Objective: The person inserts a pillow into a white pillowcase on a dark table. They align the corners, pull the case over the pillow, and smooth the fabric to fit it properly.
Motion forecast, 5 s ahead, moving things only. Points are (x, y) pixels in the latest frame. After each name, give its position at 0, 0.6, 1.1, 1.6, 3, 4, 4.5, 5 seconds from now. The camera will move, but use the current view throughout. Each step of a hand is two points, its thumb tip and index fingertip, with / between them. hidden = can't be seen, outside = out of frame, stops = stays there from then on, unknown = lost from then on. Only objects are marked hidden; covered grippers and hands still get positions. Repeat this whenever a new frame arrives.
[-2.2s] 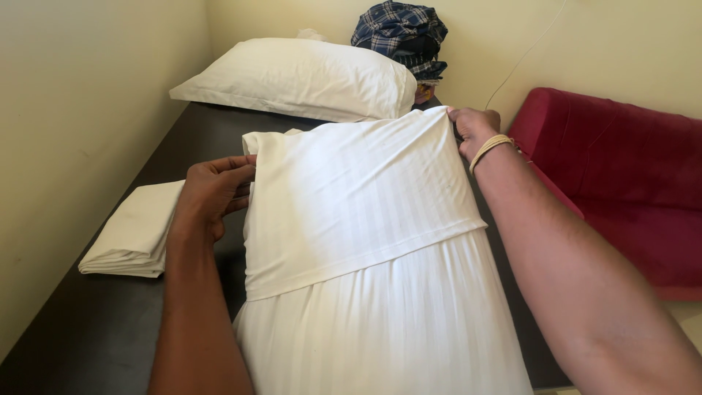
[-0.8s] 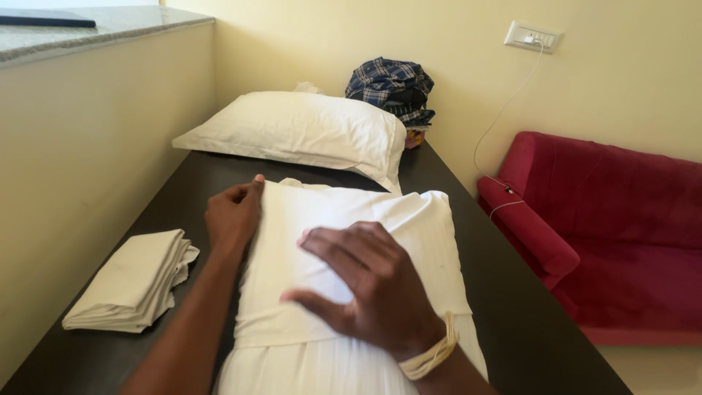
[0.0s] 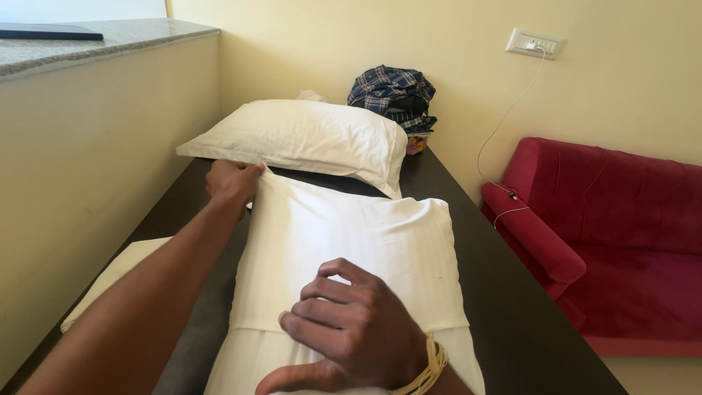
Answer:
bare white pillow: (329, 368) (335, 383) outside outside (350, 361) stops
left hand: (262, 166)/(254, 172) (274, 164)/(258, 168) (266, 192)/(260, 189) (239, 168)/(240, 174) (319, 193)/(253, 152) (252, 204)/(255, 193) (257, 182)/(256, 172) (251, 185)/(256, 174)
right hand: (263, 388)/(295, 324) (271, 357)/(295, 317) (309, 275)/(318, 274) (295, 291)/(308, 287) (438, 174)/(439, 177) (420, 198)/(442, 197) (444, 212)/(451, 212) (444, 214)/(447, 213)

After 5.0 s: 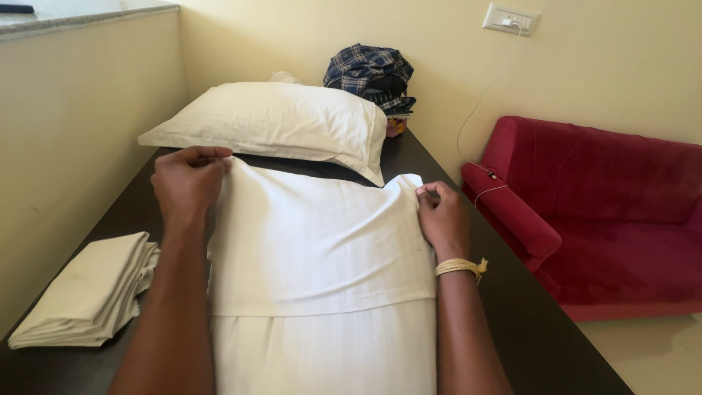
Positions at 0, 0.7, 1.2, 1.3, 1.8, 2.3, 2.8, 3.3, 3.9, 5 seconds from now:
white pillowcase: (324, 244) (323, 240) (319, 241) (328, 236) (320, 224) (330, 224) (322, 224) (318, 220) (316, 218) (311, 226)
left hand: (217, 164)/(222, 153) (226, 151)/(226, 142) (227, 144)/(219, 139) (235, 144)/(215, 145) (240, 122)/(234, 114) (253, 147)/(242, 144) (249, 141)/(243, 142) (252, 143)/(242, 143) (218, 168)/(208, 173) (210, 176)/(208, 184)
right hand: (420, 191)/(423, 190) (413, 186)/(418, 194) (406, 194)/(415, 198) (404, 193)/(411, 198) (397, 197)/(404, 202) (413, 197)/(408, 195) (406, 183)/(404, 181) (400, 173)/(397, 174) (402, 158)/(401, 161) (403, 196)/(412, 191)

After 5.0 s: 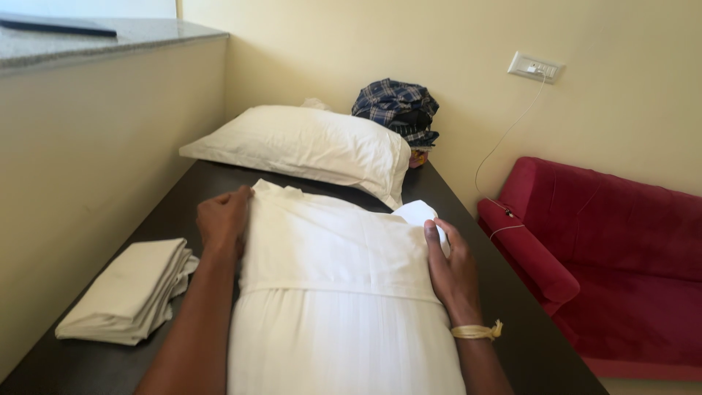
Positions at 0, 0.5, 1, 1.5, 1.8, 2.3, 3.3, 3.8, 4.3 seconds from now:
white pillowcase: (338, 247) (335, 241) (351, 245) (355, 247) (353, 247) (354, 244) (354, 242) (347, 241) (342, 236)
left hand: (249, 192)/(245, 199) (248, 175)/(243, 180) (265, 186)/(246, 185) (279, 204)/(264, 188) (280, 190)/(264, 185) (281, 186)/(266, 184) (264, 201)/(254, 198) (250, 200)/(249, 197) (251, 191)/(257, 186)
right hand: (430, 225)/(437, 221) (421, 233)/(426, 231) (452, 224)/(452, 239) (441, 228)/(442, 236) (438, 225)/(440, 228) (433, 214)/(438, 215) (448, 228)/(444, 228) (433, 237)/(435, 231) (427, 238)/(427, 234)

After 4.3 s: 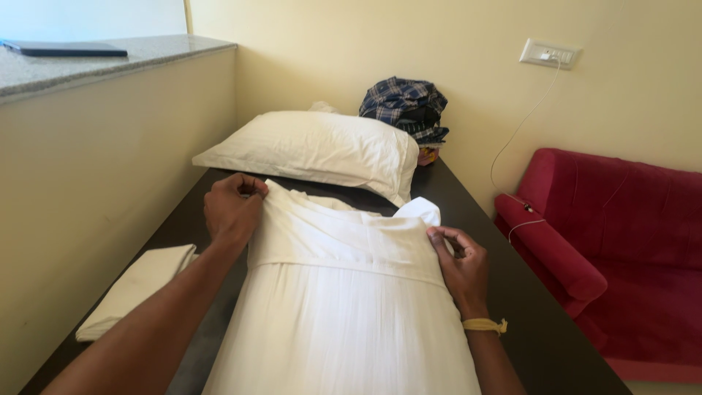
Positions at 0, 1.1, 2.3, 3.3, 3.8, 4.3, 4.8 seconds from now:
white pillowcase: (347, 235) (353, 230) (356, 227) (349, 225) (353, 219) (350, 211) (352, 201)
left hand: (257, 195)/(262, 190) (260, 203)/(265, 210) (269, 217)/(259, 209) (259, 215)/(254, 220) (260, 200)/(254, 204) (258, 184)/(252, 188) (260, 148)/(253, 155)
right hand: (431, 234)/(432, 229) (443, 236)/(443, 243) (445, 213)/(441, 215) (453, 243)/(446, 241) (460, 245)/(447, 254) (450, 249)/(439, 249) (448, 249)/(437, 250)

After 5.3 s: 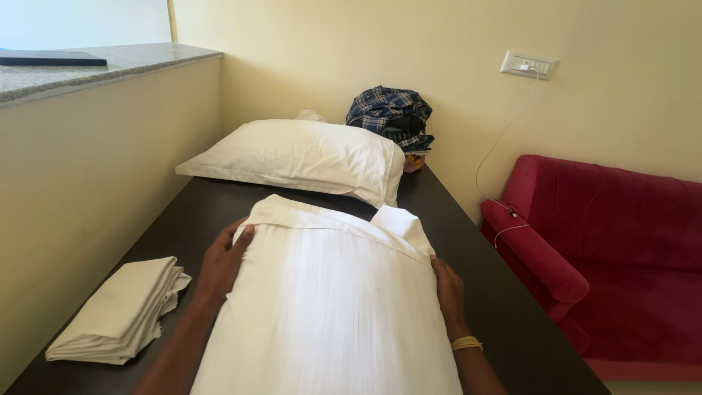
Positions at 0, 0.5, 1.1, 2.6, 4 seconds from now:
white pillowcase: (342, 222) (341, 224) (346, 222) (390, 234) (390, 234)
bare white pillow: (331, 309) (334, 310) (339, 308) (343, 326) (319, 383)
left hand: (253, 229)/(248, 220) (255, 238)/(258, 228) (259, 241)/(263, 232) (273, 311)/(214, 272) outside/(210, 313)
right hand: (436, 257)/(421, 261) (433, 251)/(427, 251) (437, 224)/(434, 227) (462, 329)/(474, 308) (382, 364)/(424, 316)

